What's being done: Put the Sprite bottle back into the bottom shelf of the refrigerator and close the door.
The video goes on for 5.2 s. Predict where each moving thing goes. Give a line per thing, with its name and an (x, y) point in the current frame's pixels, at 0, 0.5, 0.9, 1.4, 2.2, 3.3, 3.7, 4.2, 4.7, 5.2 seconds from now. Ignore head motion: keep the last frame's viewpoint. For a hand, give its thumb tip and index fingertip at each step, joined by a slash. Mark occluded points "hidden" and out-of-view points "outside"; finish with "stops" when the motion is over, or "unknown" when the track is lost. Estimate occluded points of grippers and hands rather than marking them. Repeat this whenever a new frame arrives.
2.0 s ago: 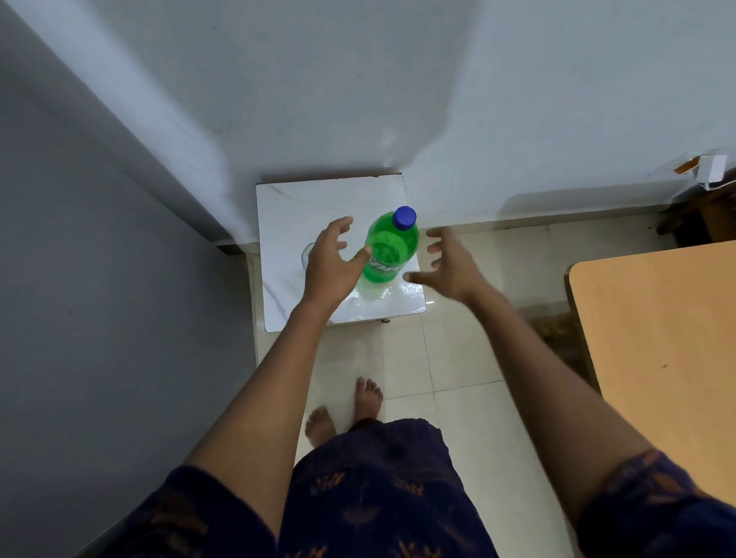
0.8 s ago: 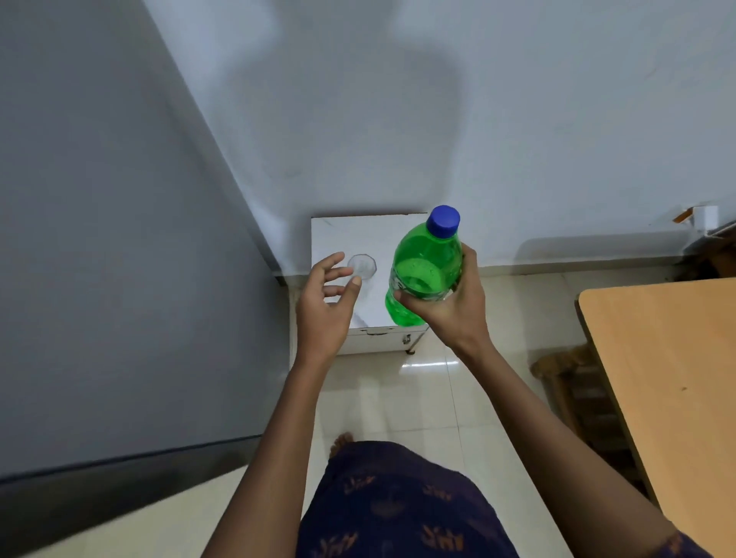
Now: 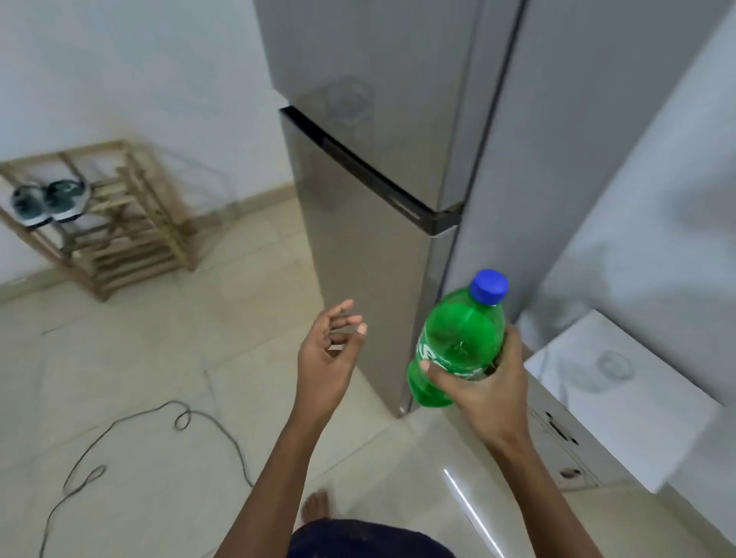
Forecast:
green Sprite bottle with blue cap: (459, 338) (221, 252) (202, 193) (238, 134) (264, 121) (184, 138) (174, 181) (199, 235) (232, 286) (259, 350)
gray lower refrigerator door: (362, 265) (362, 265) (362, 265) (362, 265) (362, 265) (288, 233) (254, 279) (250, 291) (219, 320) (219, 320)
left hand: (364, 327)/(355, 302) (132, 275)/(121, 257) (147, 213)/(141, 196) (221, 128)/(223, 111) (262, 120)/(279, 114) (174, 145)/(200, 131) (152, 182)/(198, 181) (176, 239)/(222, 236) (209, 294)/(250, 286) (237, 356)/(274, 349)
right hand: (424, 371)/(475, 322) (190, 274)/(230, 232) (177, 208)/(213, 179) (217, 140)/(250, 125) (274, 125)/(281, 108) (194, 145)/(189, 151) (137, 207)/(118, 216) (107, 268)/(38, 284) (199, 316)/(210, 331) (221, 354)/(238, 379)

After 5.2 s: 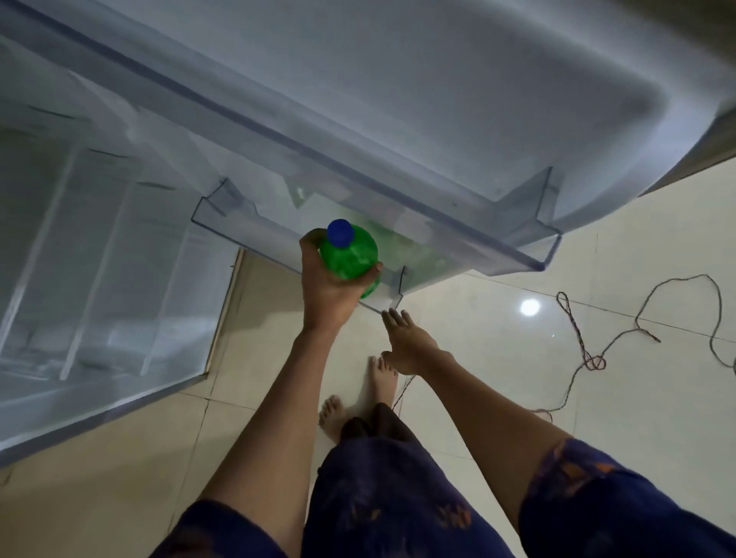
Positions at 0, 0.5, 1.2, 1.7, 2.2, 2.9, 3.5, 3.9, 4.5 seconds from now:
green Sprite bottle with blue cap: (350, 255) (359, 269) (363, 281) (363, 281) (363, 281) hidden hidden hidden hidden
gray lower refrigerator door: (397, 138) (397, 138) (397, 138) (318, 126) (99, 416) outside outside outside outside
left hand: (380, 270)/(332, 236) (386, 288)/(346, 255) (373, 288)/(324, 251) (427, 359)/(346, 285) outside outside outside outside (81, 6)/outside
right hand: (387, 351)/(387, 306) (389, 346)/(389, 302) (428, 301)/(458, 276) (477, 298)/(526, 243) outside/(291, 473) outside outside outside outside

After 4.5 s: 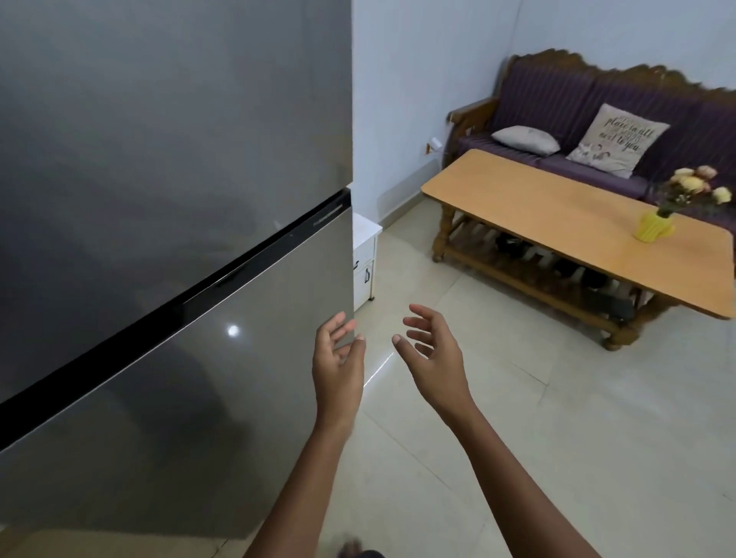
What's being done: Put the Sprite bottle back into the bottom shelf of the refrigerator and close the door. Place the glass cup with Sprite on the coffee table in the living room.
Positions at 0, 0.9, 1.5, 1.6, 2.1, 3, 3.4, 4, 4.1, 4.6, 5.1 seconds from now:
clear glass cup: hidden (325, 228) (325, 228) (325, 228) (325, 228) (326, 225) (337, 201) (422, 136) (449, 129) (547, 123) (584, 127)
left hand: (362, 335)/(349, 312) (392, 204)/(384, 192) (343, 207)/(334, 196) (338, 208)/(327, 201) (330, 234)/(317, 232) (327, 246)/(311, 246) (328, 218)/(317, 218) (394, 144)/(392, 139) (418, 135)/(415, 131) (515, 118)/(515, 113) (552, 122)/(552, 119)
right hand: (398, 333)/(410, 305) (428, 200)/(430, 189) (368, 196)/(367, 184) (361, 199)/(360, 187) (338, 222)/(338, 208) (324, 224)/(324, 214) (334, 200)/(337, 189) (415, 135)/(428, 124) (440, 127)/(455, 117) (537, 120)/(559, 112) (573, 125)/(595, 119)

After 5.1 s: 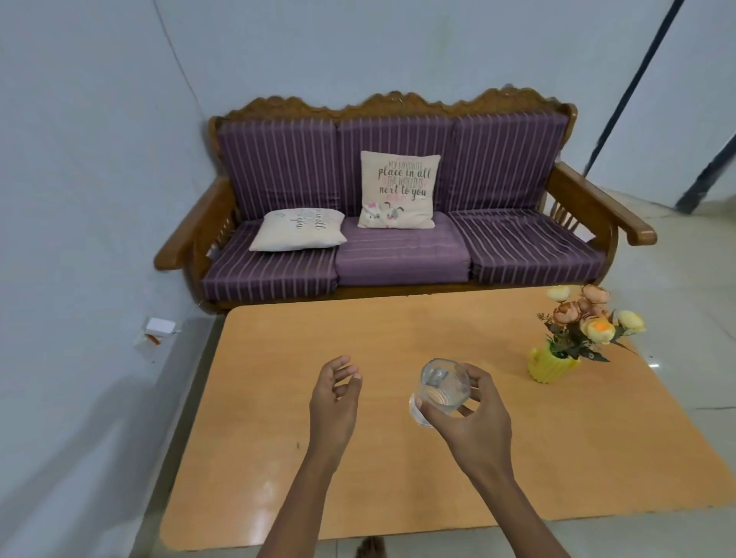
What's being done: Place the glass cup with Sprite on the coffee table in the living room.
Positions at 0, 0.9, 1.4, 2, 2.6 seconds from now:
clear glass cup: (440, 390) (407, 314) (405, 318) (405, 319) (400, 308)
left hand: (358, 373)/(353, 358) (368, 339)/(359, 323) (364, 346)/(355, 326) (363, 344)/(355, 329) (360, 319)/(353, 308)
right hand: (417, 404)/(453, 367) (397, 324)/(412, 304) (395, 328)/(410, 310) (397, 331)/(413, 309) (400, 316)/(413, 303)

